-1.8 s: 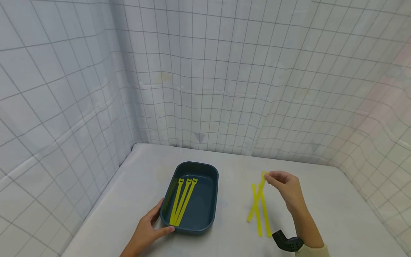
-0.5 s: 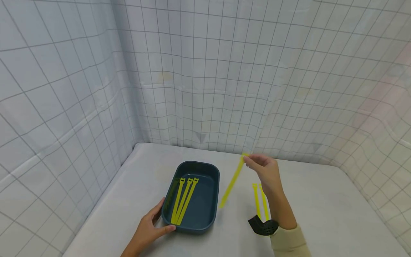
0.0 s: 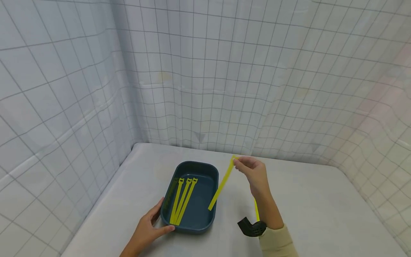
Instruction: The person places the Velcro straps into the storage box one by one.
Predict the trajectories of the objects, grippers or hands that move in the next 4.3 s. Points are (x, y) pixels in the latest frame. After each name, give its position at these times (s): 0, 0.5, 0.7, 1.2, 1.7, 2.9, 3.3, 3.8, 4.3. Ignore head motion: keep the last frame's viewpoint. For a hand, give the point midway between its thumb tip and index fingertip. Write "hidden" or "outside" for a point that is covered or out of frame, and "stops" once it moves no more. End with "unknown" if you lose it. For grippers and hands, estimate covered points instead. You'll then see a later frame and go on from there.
yellow Velcro strap: (223, 183) (208, 192) (205, 192) (194, 198) stops
right hand: (228, 161) (211, 169) (207, 170) (198, 174) (197, 176) (194, 176) stops

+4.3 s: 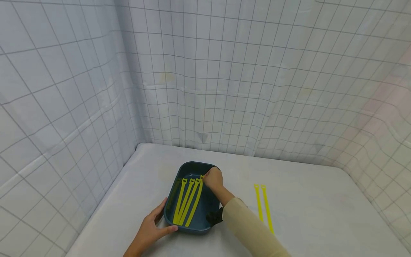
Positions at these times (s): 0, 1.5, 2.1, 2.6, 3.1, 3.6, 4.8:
right hand: (198, 179) (196, 179) (211, 171) (224, 174) (237, 179) (253, 184) (259, 192)

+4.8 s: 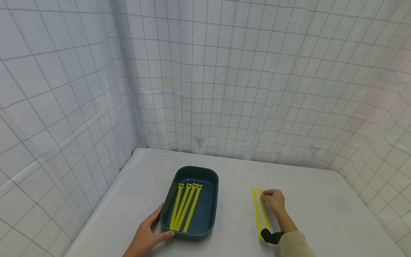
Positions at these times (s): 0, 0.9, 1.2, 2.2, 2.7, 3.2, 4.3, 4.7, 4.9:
right hand: (256, 195) (250, 191) (250, 191) (248, 189) (248, 189) (250, 188) (254, 186) (259, 185) (260, 184)

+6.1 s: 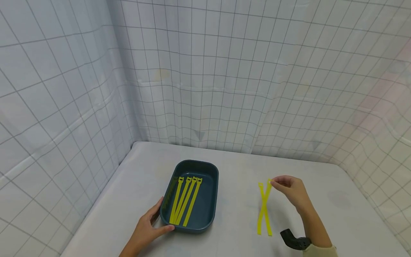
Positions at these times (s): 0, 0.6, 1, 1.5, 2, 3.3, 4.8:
yellow Velcro strap: (263, 206) (265, 206) (263, 191) (249, 175) (223, 181) (205, 201) (201, 200)
right hand: (265, 182) (267, 180) (268, 170) (258, 155) (232, 159) (208, 177) (203, 175)

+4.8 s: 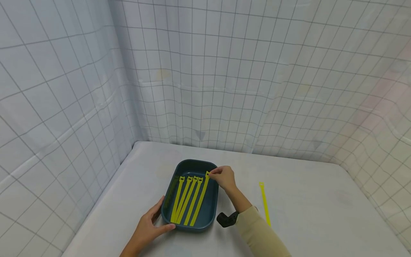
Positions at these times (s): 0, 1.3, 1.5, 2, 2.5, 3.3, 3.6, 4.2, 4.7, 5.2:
right hand: (204, 174) (204, 174) (207, 173) (230, 180) (245, 184) (260, 186) (257, 185) (256, 185) (256, 184) (258, 181)

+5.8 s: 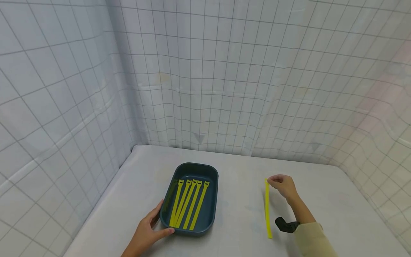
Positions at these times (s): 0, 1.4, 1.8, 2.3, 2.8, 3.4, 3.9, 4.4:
yellow Velcro strap: (267, 209) hidden hidden (268, 179) (245, 177) (222, 183) (219, 187) (218, 189)
right hand: (262, 179) (270, 178) (270, 176) (263, 160) (243, 156) (219, 163) (213, 171) (210, 172)

